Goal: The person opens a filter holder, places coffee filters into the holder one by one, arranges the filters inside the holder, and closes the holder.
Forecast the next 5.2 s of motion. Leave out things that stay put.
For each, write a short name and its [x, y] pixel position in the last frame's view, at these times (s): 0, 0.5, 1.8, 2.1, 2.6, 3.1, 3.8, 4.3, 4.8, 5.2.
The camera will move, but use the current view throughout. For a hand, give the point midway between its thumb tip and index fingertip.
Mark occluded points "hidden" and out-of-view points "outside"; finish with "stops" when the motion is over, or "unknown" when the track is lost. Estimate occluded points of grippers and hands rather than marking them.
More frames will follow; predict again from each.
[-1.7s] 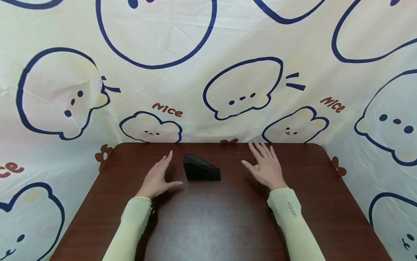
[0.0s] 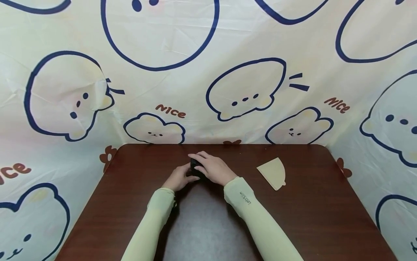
black filter holder with hinged translucent lid: [197, 170] [197, 170] [206, 171] stops
right hand: [188, 161] [188, 162] [206, 155] [213, 155] [224, 154] [239, 159] [241, 160] [241, 160] [242, 159] [247, 153]

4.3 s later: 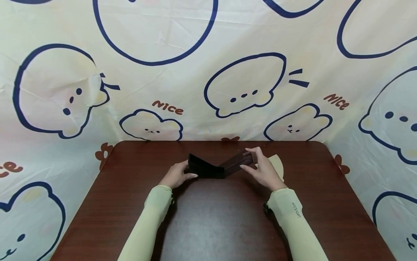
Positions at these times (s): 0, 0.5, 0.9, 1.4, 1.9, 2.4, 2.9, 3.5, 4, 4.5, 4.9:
tan paper coffee filter: [277, 165] [277, 165] [277, 165] [277, 165] [277, 165] [270, 168] [270, 168] stops
right hand: [240, 157] [240, 157] [246, 150] [262, 145] [271, 155] [271, 160] [272, 160] [269, 161] [270, 161] [270, 165] [270, 165]

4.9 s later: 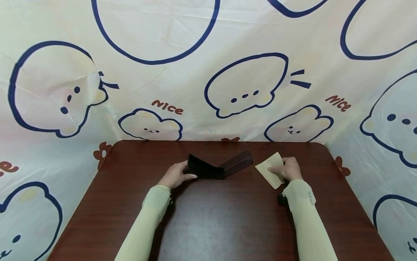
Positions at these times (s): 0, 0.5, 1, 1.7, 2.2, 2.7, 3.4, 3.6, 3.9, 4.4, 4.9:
tan paper coffee filter: [270, 170] [273, 168] [277, 165] [278, 164] [275, 160] [270, 154] [264, 142] [262, 140] [255, 139] [239, 138] [224, 143]
right hand: [270, 167] [274, 162] [278, 158] [279, 156] [277, 154] [271, 148] [263, 136] [261, 134] [255, 133] [242, 137] [222, 141]

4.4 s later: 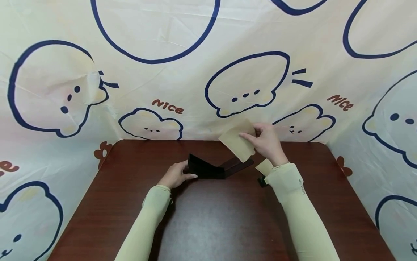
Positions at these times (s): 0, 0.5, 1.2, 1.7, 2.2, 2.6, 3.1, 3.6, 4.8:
tan paper coffee filter: [238, 140] [223, 144] [214, 150] [210, 152] [207, 154] [205, 156] [204, 158] [203, 158] [199, 159]
right hand: [243, 137] [223, 140] [213, 148] [205, 150] [202, 150] [200, 152] [198, 155] [197, 156] [196, 161]

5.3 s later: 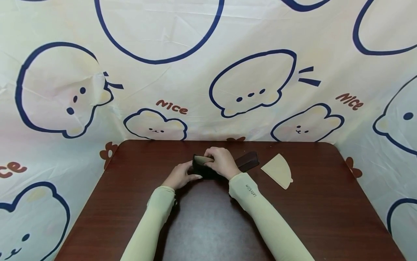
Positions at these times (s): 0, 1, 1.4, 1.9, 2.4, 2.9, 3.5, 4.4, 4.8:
right hand: [200, 162] [202, 157] [214, 148] [234, 141] [255, 135] [269, 140] [275, 144] [273, 159] [273, 160]

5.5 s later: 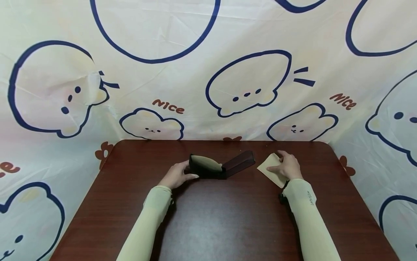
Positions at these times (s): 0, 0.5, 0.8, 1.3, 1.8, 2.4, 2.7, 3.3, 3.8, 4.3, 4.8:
tan paper coffee filter: [271, 170] [271, 170] [271, 170] [271, 170] [273, 167] [272, 166] [273, 164] [271, 155] [270, 147] [268, 142] [257, 135]
right hand: [269, 159] [268, 161] [267, 163] [266, 165] [268, 159] [269, 157] [269, 156] [270, 149] [269, 142] [266, 136] [258, 130]

